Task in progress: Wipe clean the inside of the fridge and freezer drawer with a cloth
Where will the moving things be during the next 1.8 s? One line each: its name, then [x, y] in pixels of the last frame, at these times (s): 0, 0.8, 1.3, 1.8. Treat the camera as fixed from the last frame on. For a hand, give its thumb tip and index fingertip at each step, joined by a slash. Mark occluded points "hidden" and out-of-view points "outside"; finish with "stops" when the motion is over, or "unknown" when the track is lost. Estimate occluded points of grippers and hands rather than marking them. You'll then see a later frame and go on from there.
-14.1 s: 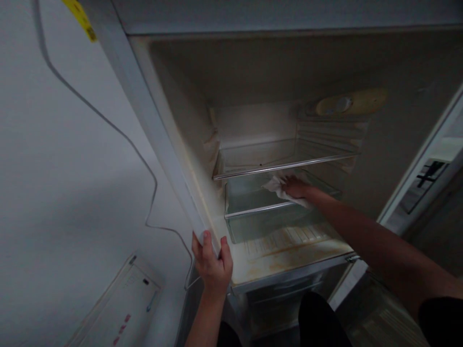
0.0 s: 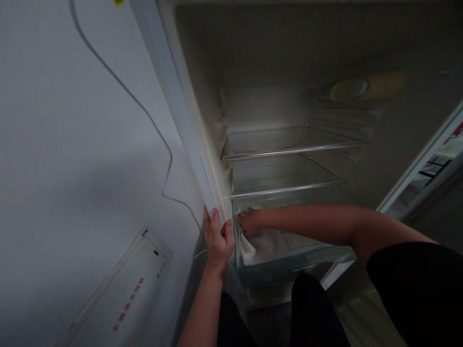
white cloth: [259, 243] [275, 218] [271, 227] [301, 225]
right hand: [245, 234]/[240, 221] [275, 219]/[266, 208] [279, 245]/[258, 223] [312, 243]/[284, 215]

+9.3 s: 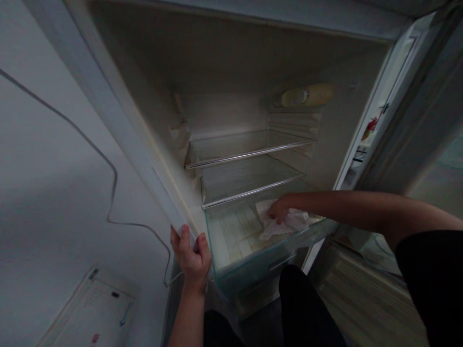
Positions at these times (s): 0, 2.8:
white cloth: [281, 221] [322, 257]
translucent green fridge drawer: [265, 243] [255, 204]
left hand: [204, 235]/[184, 227] [270, 233]/[263, 212]
right hand: [278, 222]/[274, 219] [327, 234]/[320, 242]

